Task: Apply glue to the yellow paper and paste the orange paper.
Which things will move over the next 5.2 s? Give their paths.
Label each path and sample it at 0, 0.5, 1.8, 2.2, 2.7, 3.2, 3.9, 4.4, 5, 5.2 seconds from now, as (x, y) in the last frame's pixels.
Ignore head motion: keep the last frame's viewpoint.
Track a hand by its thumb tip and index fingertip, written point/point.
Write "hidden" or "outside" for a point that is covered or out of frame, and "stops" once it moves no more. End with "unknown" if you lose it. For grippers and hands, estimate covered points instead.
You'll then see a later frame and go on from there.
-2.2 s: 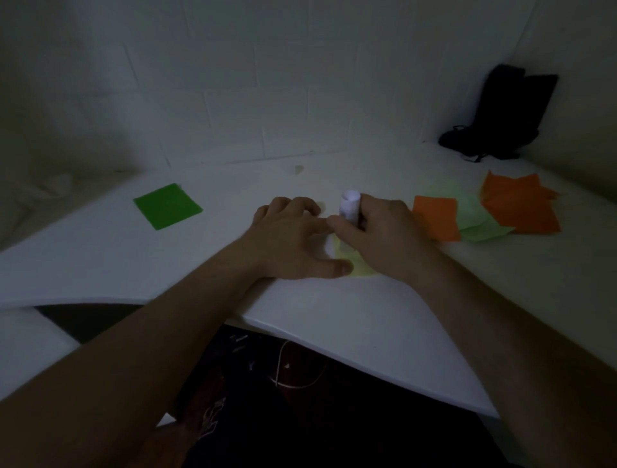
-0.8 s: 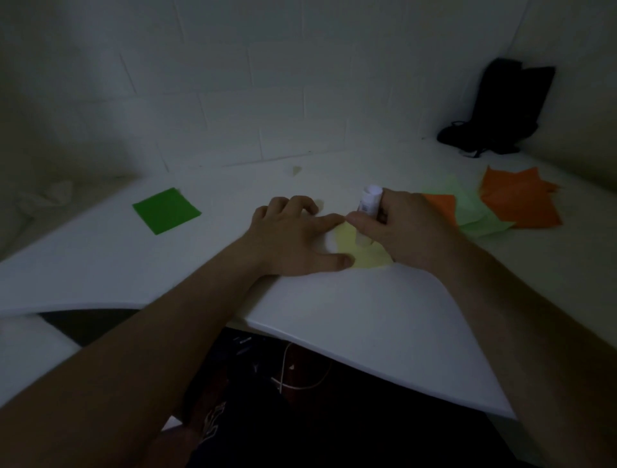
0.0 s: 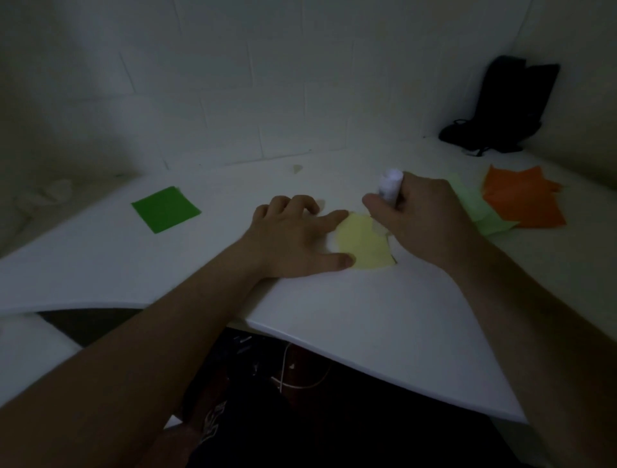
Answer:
white glue stick: (387, 201) (362, 213) (360, 216) (381, 217) (399, 210) (366, 213) (345, 212) (353, 215) (390, 216) (393, 215)
left hand: (350, 257)/(347, 206) (350, 259)/(338, 215) (350, 260)/(341, 211) (351, 263)/(346, 216) (353, 259)/(346, 215) (351, 252)/(344, 206) (353, 257)/(341, 221) (352, 255)/(346, 215) stops
right hand: (370, 196)/(388, 213) (344, 212)/(359, 221) (342, 217)/(360, 228) (364, 217)/(378, 232) (383, 208)/(406, 225) (348, 208)/(365, 225) (331, 204)/(335, 212) (337, 216)/(352, 225) (372, 216)/(387, 229) (378, 216)/(395, 228)

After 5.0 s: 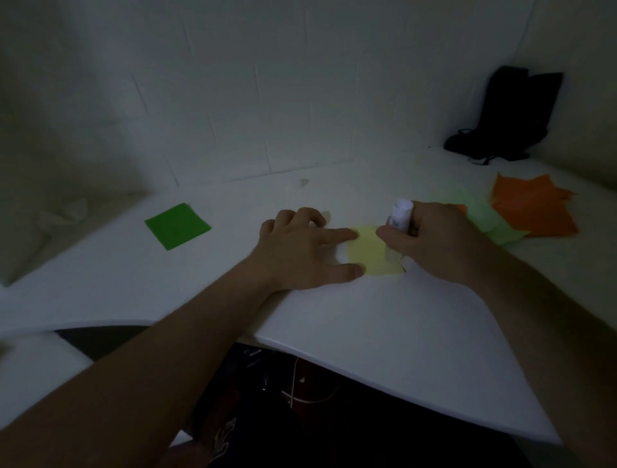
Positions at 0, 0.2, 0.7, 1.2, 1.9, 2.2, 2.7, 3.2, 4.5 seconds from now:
white glue stick: (398, 229) (401, 227) (385, 222) (366, 228) (362, 228) (360, 229) (361, 208) (388, 194) (355, 224)
yellow paper square: (374, 250) (373, 250) (372, 249) (366, 260) (366, 261) (365, 260) (357, 249) (356, 242) (358, 251)
left hand: (363, 270)/(358, 226) (363, 269)/(358, 226) (361, 266)/(353, 218) (358, 273)/(352, 234) (349, 267)/(335, 257) (346, 295)/(356, 270) (346, 293)/(359, 270) (331, 261)/(336, 250) (351, 266)/(344, 226)
right hand: (381, 229)/(396, 242) (386, 229)/(404, 241) (371, 216)/(386, 236) (351, 229)/(372, 246) (345, 228)/(369, 244) (339, 229)/(360, 239) (351, 199)/(350, 216) (383, 179)/(375, 199) (338, 221)/(349, 234)

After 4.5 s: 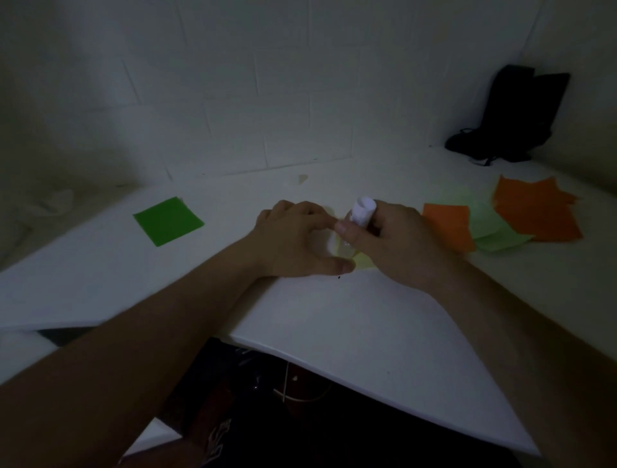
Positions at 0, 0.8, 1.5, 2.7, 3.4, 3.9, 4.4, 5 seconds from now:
white glue stick: (356, 224) (377, 226) (399, 203) (345, 245) (390, 207) (374, 228) (392, 228) (384, 226)
yellow paper square: (359, 253) (360, 245) (363, 240) hidden (364, 246) stops
left hand: (350, 268)/(343, 225) (339, 256)/(351, 233) (356, 259)/(342, 223) (336, 245)/(323, 242) (336, 242)/(340, 224) (348, 265)/(353, 258) stops
right hand: (339, 221)/(349, 234) (360, 228)/(379, 239) (384, 194)/(401, 216) (328, 242)/(342, 257) (380, 190)/(384, 216) (359, 219)/(366, 237) (375, 224)/(391, 242) (367, 219)/(381, 239)

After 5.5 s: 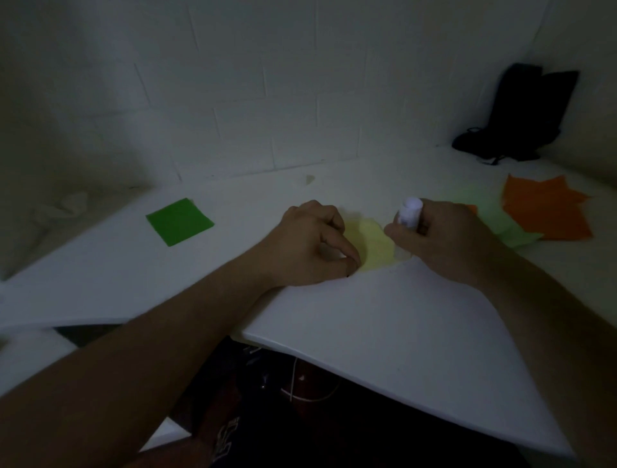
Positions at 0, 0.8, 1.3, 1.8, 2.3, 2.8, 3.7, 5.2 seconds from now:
white glue stick: (407, 227) (427, 198) (383, 167) (394, 166) (384, 183) stops
yellow paper square: (371, 243) (359, 250) (335, 241) stops
small orange paper square: (470, 209) (470, 209) (470, 209) (470, 209) (470, 209) (470, 209) (370, 205) (329, 232)
left hand: (358, 264)/(363, 257) (329, 234)/(334, 233) (308, 189)/(311, 180) (305, 182)/(308, 158) (315, 196)/(307, 185) (308, 197)/(306, 171) (300, 233)/(318, 215) (321, 248)/(329, 212)
right hand: (389, 225)/(414, 241) (412, 189)/(422, 209) (362, 185)/(359, 157) (385, 190)/(394, 190) (370, 205)/(401, 196) (409, 193)/(423, 182) (374, 187)/(370, 193) (352, 261)/(345, 244)

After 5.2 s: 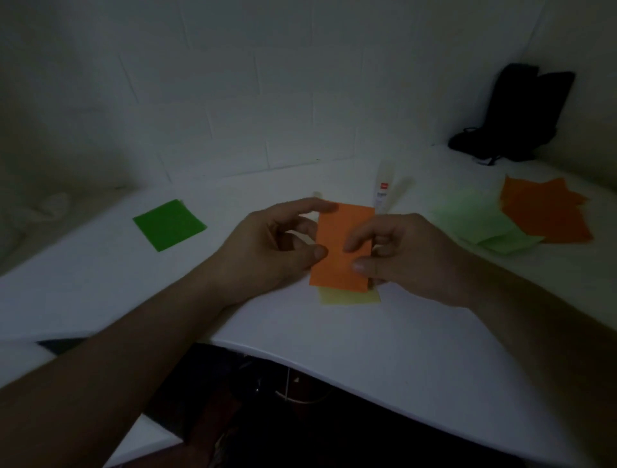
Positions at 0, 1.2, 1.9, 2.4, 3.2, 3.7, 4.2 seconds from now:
small orange paper square: (342, 246) (348, 265) stops
left hand: (321, 253)/(329, 216) (326, 283)/(339, 249) (329, 290)/(343, 250) (331, 293)/(345, 247) (335, 293)/(347, 232) (338, 296)/(344, 233) (336, 295)/(342, 233)
right hand: (353, 266)/(346, 249) (362, 283)/(354, 260) (360, 294)/(355, 264) (358, 306)/(364, 266) (347, 301)/(360, 254) (360, 284)/(372, 245) (359, 288)/(383, 246)

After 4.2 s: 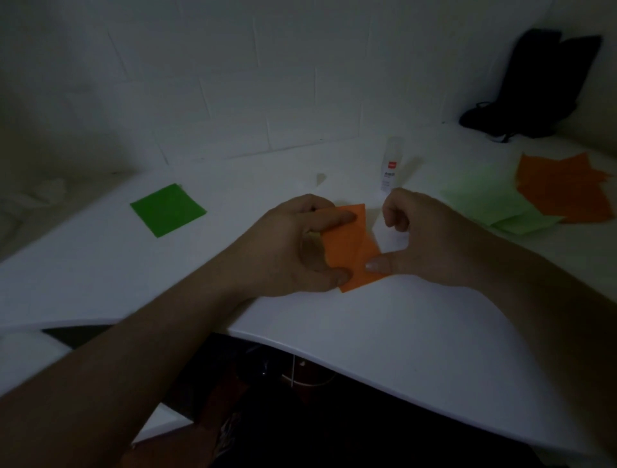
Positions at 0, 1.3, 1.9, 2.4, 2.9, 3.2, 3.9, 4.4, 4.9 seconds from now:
left hand: (342, 280)/(347, 215) (345, 280)/(346, 213) (329, 244)/(343, 200) (331, 241)/(347, 232) (337, 256)/(347, 223) (337, 256)/(349, 223) (334, 245)/(345, 218) (323, 233)/(342, 221) (326, 239)/(343, 221)
right hand: (365, 273)/(391, 229) (367, 239)/(394, 222) (354, 264)/(371, 239) (359, 253)/(374, 245) (356, 263)/(373, 247) (367, 241)/(379, 241) (351, 257)/(381, 242) (351, 253)/(382, 245) (361, 223)/(382, 226)

